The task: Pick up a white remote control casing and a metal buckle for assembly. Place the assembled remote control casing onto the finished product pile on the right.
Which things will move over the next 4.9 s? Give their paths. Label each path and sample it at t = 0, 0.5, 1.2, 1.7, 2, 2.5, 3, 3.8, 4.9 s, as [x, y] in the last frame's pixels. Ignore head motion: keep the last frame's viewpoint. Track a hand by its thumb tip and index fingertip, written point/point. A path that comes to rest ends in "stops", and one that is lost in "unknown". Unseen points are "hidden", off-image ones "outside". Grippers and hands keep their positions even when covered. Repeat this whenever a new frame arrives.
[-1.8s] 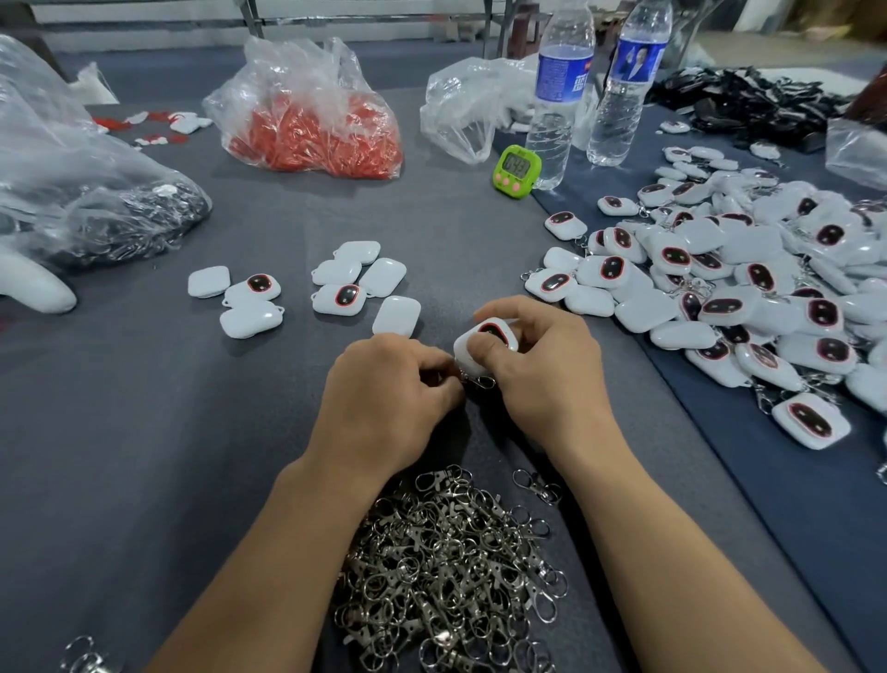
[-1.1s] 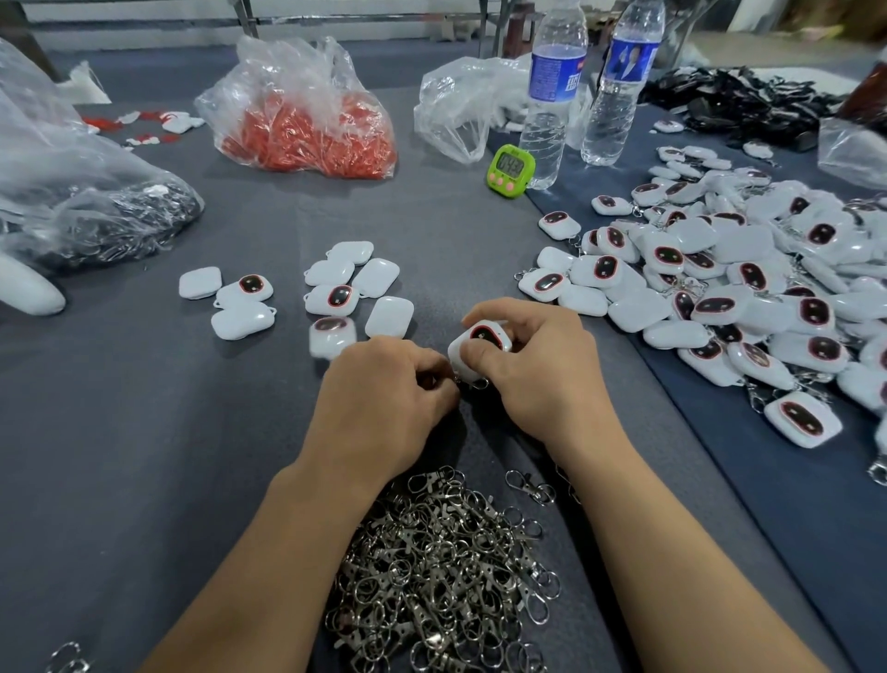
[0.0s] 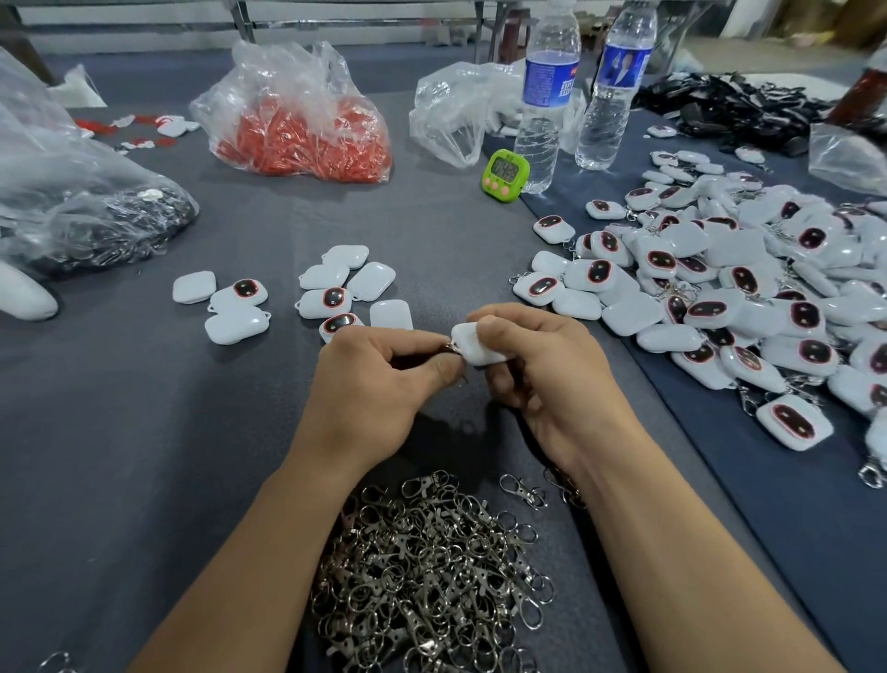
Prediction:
white remote control casing: [480, 343] [471, 346] [473, 341] [475, 330] [456, 341] [478, 341] [482, 340] [485, 339] [715, 299]
white remote control casing: [391, 318] [391, 318] [391, 318] [391, 318] [391, 318] [391, 318] [391, 318] [391, 318] [464, 355]
metal keyring buckle: [452, 351] [441, 355] [442, 363] [443, 367] [444, 365] [447, 362] [439, 348] [462, 361] hidden
left hand: [463, 356]/[472, 342] [452, 357]/[448, 364] [447, 364]/[441, 381] [451, 330]/[468, 342] [430, 373]/[424, 381] [453, 361]/[442, 386] [456, 355]/[457, 340] [470, 363]/[477, 343] [458, 333]/[462, 317]
right hand: [475, 331]/[467, 327] [467, 330]/[463, 327] [456, 335]/[454, 322] [474, 316]/[458, 308] [437, 348]/[428, 329] [476, 322]/[464, 311] [489, 323]/[491, 321] [493, 314]/[490, 332] [438, 374]/[423, 344]

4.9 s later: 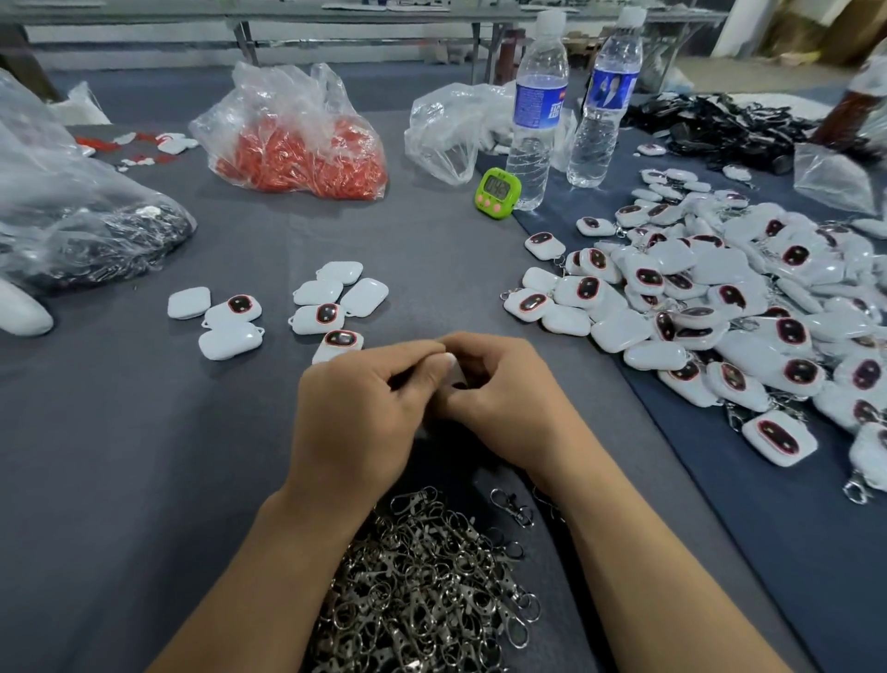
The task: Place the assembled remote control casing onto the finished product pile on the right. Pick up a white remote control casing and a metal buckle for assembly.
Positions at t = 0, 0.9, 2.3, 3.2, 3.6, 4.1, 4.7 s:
white remote control casing: [452, 372] [497, 351] [503, 352] [501, 355] [506, 355] [503, 354] [500, 350]
metal keyring buckle: hidden hidden [450, 365] [445, 377] [446, 371] [450, 364] [422, 367]
left hand: [446, 350]/[450, 334] [486, 406]/[481, 402] [447, 364]/[451, 356] [442, 355]/[448, 351] [435, 365]/[439, 358] [448, 371]/[458, 364] [406, 348]/[409, 340]
right hand: [428, 390]/[413, 361] [481, 348]/[482, 339] [451, 374]/[458, 354] [448, 362]/[443, 367] [451, 366]/[447, 362] [450, 364]/[444, 364] [462, 375]/[472, 344]

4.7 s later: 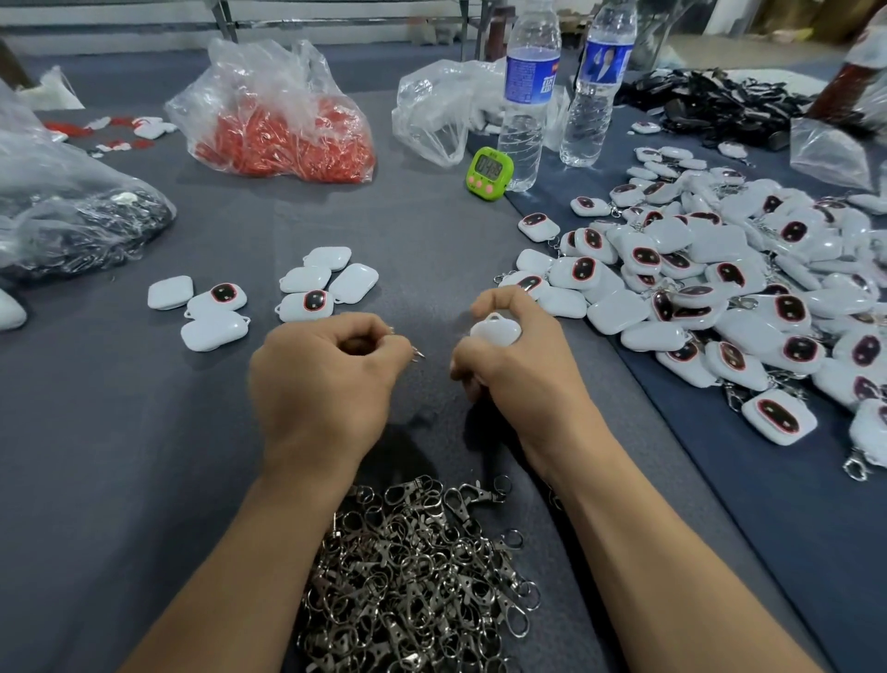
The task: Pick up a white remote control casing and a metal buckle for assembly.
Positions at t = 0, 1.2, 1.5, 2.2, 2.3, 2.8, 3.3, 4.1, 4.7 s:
white remote control casing: [495, 333] [462, 357] [461, 362] [465, 343] [465, 336] [466, 332] [473, 322] [462, 324] [450, 334]
metal keyring buckle: [414, 352] [434, 381] [429, 381] [436, 360] [437, 349] [438, 355] [448, 362] [434, 341] [435, 364]
left hand: [397, 334]/[400, 325] [433, 387]/[437, 387] [438, 383]/[435, 383] [445, 363]/[441, 360] [445, 354]/[445, 350] [448, 359]/[451, 360] [447, 340]/[469, 333] [441, 341]/[452, 356] [435, 368]/[425, 398]
right hand: [456, 361]/[465, 328] [459, 350]/[450, 336] [457, 357]/[447, 342] [470, 335]/[461, 319] [468, 328]/[459, 314] [462, 321]/[457, 302] [478, 311]/[464, 295] [473, 310]/[467, 297] [443, 326]/[440, 306]

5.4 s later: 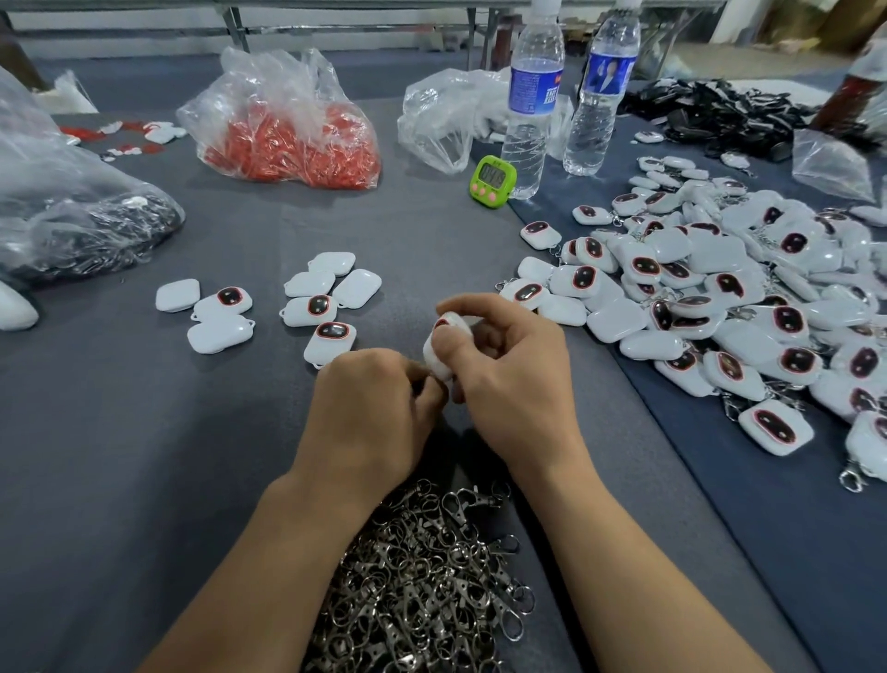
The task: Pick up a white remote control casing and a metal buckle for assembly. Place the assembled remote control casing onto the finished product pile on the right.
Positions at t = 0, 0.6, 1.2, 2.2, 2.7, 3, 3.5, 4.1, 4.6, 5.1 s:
white remote control casing: [446, 346] [658, 280] [645, 316] stops
white remote control casing: [328, 343] [338, 339] [428, 325] [472, 359] [489, 377] [483, 376] [476, 373] [458, 399] [461, 398] [474, 378]
metal keyring buckle: hidden hidden hidden hidden [433, 362] [430, 357] [425, 359] [431, 371] [430, 388] [423, 384]
left hand: [443, 372]/[437, 396] [351, 349]/[339, 301] [436, 336]/[404, 283] [446, 451]/[450, 448] [426, 368]/[433, 348] [422, 361]/[431, 330] [419, 360]/[428, 351] [426, 371]/[435, 357] [423, 395]/[436, 381] [406, 389]/[424, 397]
right hand: [442, 330]/[436, 318] [521, 295]/[510, 267] [449, 328]/[435, 325] [471, 352]/[455, 331] [439, 369]/[434, 349] [433, 360]/[425, 355] [433, 353]/[427, 361] [433, 370]/[419, 367] [430, 385]/[416, 380] [426, 371]/[418, 371]

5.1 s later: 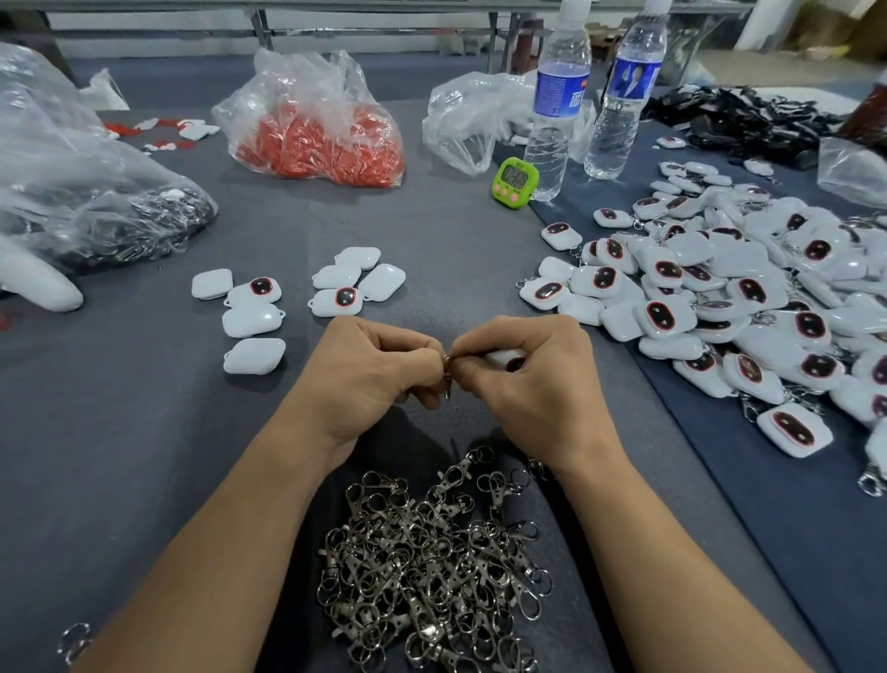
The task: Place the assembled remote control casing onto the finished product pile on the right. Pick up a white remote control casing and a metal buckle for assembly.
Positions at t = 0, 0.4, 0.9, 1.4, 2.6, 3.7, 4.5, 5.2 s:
white remote control casing: [506, 362] [501, 361] [478, 327] [473, 349] [492, 336] [480, 332] stops
metal keyring buckle: [448, 373] [428, 336] [436, 362] [444, 372] [457, 348] [448, 356] stops
left hand: [432, 377]/[449, 386] [424, 346]/[431, 353] [444, 368]/[442, 359] [444, 379]/[455, 368] [460, 343]/[466, 340] [446, 356]/[436, 379] [454, 357]/[436, 392] [457, 357]/[439, 385]
right hand: [450, 362]/[444, 360] [465, 370]/[450, 345] [460, 349]/[474, 299] [471, 340]/[460, 328] [490, 335]/[475, 325] [475, 324]/[465, 314] [473, 319]/[462, 309] [481, 315]/[468, 304]

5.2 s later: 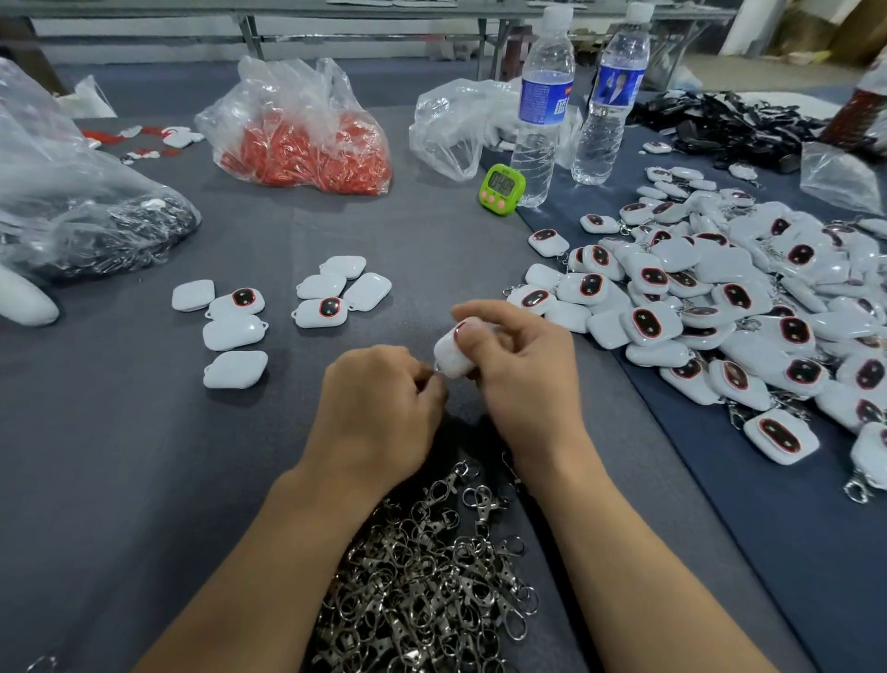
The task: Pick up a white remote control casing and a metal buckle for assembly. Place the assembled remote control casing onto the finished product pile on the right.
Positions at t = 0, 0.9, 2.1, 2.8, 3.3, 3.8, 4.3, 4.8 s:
white remote control casing: [459, 348] [803, 274] stops
white remote control casing: [236, 369] hidden [497, 342] [503, 325] [506, 336] [509, 338] [501, 346] [497, 347]
metal keyring buckle: hidden hidden hidden [453, 351] [441, 336] [448, 356] [438, 367] [446, 362]
left hand: [442, 368]/[425, 397] [307, 366]/[296, 333] [456, 388]/[463, 394] [442, 357]/[446, 359] [429, 344]/[432, 343] [445, 354]/[453, 331] [433, 352]/[447, 334] [438, 355]/[453, 340]
right hand: [466, 326]/[453, 315] [495, 313]/[485, 318] [470, 338]/[479, 338] [480, 345]/[472, 346] [439, 353]/[446, 343] [448, 348]/[445, 346] [439, 371]/[430, 361] [440, 367]/[434, 356]

